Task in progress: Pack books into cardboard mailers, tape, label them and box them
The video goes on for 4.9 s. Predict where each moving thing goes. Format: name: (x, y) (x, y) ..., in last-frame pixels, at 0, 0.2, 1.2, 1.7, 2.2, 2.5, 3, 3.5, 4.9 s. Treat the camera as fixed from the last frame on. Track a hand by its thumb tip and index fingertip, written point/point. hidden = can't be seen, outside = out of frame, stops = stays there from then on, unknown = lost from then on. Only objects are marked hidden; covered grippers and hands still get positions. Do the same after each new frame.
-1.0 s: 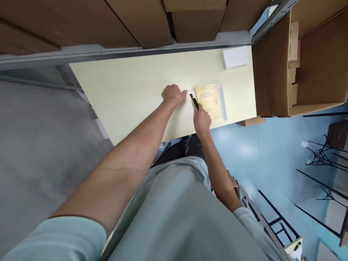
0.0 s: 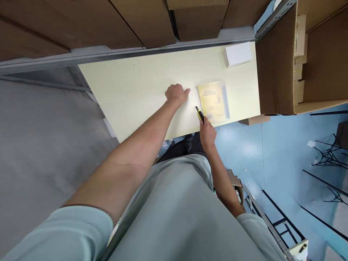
yellow and black utility knife: (200, 115) (201, 117) (203, 127) (205, 132) (212, 140) (230, 126) hidden hidden hidden
right hand: (201, 121)/(204, 118) (202, 123)/(205, 119) (203, 132)/(207, 128) (205, 138)/(208, 133) (212, 145)/(213, 139) (230, 130)/(226, 125) outside unknown

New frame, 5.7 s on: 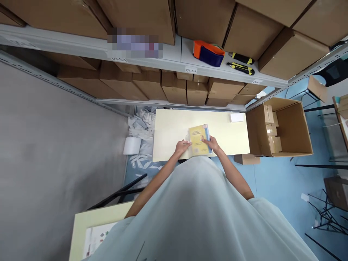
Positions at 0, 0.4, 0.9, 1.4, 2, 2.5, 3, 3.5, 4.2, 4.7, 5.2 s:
yellow book in translucent wrap: (200, 140) (197, 144) (198, 139) (200, 127) (206, 126) (200, 128) (200, 128) (204, 127) (201, 126) (212, 124) (190, 123)
right hand: (201, 139)/(203, 138) (198, 143)/(200, 142) (201, 138)/(203, 138) (198, 133)/(199, 125) (217, 123)/(211, 126) (213, 125)/(208, 127) (212, 126)/(211, 123) (216, 127)/(212, 124) (214, 131)/(215, 123) (202, 121)/(199, 120) unknown

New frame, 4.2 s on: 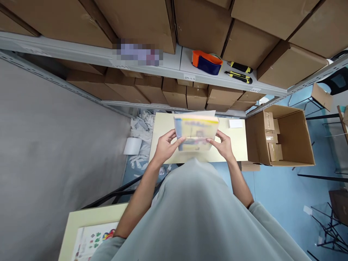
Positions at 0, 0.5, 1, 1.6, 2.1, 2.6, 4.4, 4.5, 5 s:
yellow book in translucent wrap: (195, 133) (207, 131) (186, 129) (166, 129) stops
left hand: (187, 139)/(184, 131) (206, 149)/(206, 135) (175, 140)/(175, 134) (155, 133)/(155, 130) (147, 139)/(147, 137) (105, 240)/(112, 231) outside outside outside
right hand: (207, 139)/(209, 131) (197, 128)/(195, 126) unknown

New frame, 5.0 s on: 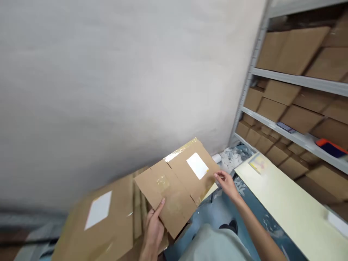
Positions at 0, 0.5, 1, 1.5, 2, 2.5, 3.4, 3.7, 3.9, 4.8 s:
brown cardboard mailer with tape remnants: (178, 185) (290, 173) (322, 168) (313, 170) (320, 174) (327, 172) (324, 170) (324, 169) (324, 168) (314, 172)
left hand: (165, 199)/(163, 196) (262, 166)/(254, 164) (289, 162)/(281, 161) (279, 165)/(277, 165) (287, 170)/(285, 169) (288, 172)/(287, 170) (299, 178)/(295, 175) (297, 171)/(293, 158) (295, 170)/(297, 163) (287, 168)/(283, 165)
right hand: (215, 174)/(213, 176) (308, 199)/(308, 198) (341, 210)/(339, 215) (332, 207)/(331, 210) (323, 201)/(321, 201) (334, 199)/(332, 200) (314, 196)/(316, 194) (322, 197)/(329, 192) (326, 196)/(335, 189) (323, 193)/(320, 193)

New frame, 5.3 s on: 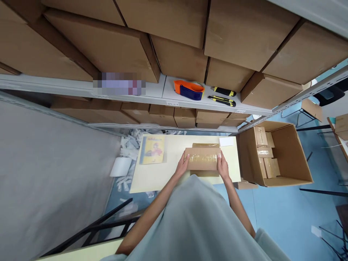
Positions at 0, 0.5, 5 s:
brown cardboard mailer with tape remnants: (203, 159) (200, 159) (190, 158)
left hand: (189, 154)/(188, 149) (187, 153)/(186, 148) (174, 147)/(163, 138)
right hand: (219, 155)/(220, 150) (216, 156)/(214, 152) (207, 151)/(208, 144)

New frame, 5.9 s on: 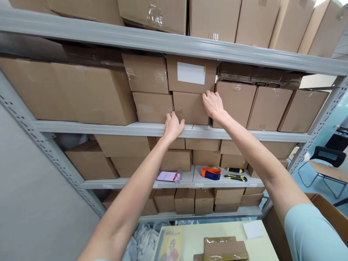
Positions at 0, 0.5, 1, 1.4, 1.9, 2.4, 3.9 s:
brown cardboard mailer with tape remnants: (224, 250) (224, 250) (224, 250) (224, 250) (224, 250) (224, 250) outside
right hand: (204, 100)/(204, 98) (200, 97)/(203, 99) (204, 98)/(204, 99) (205, 97)/(205, 100) (200, 101)/(205, 101) (215, 126)/(209, 118) (247, 252)/(249, 248)

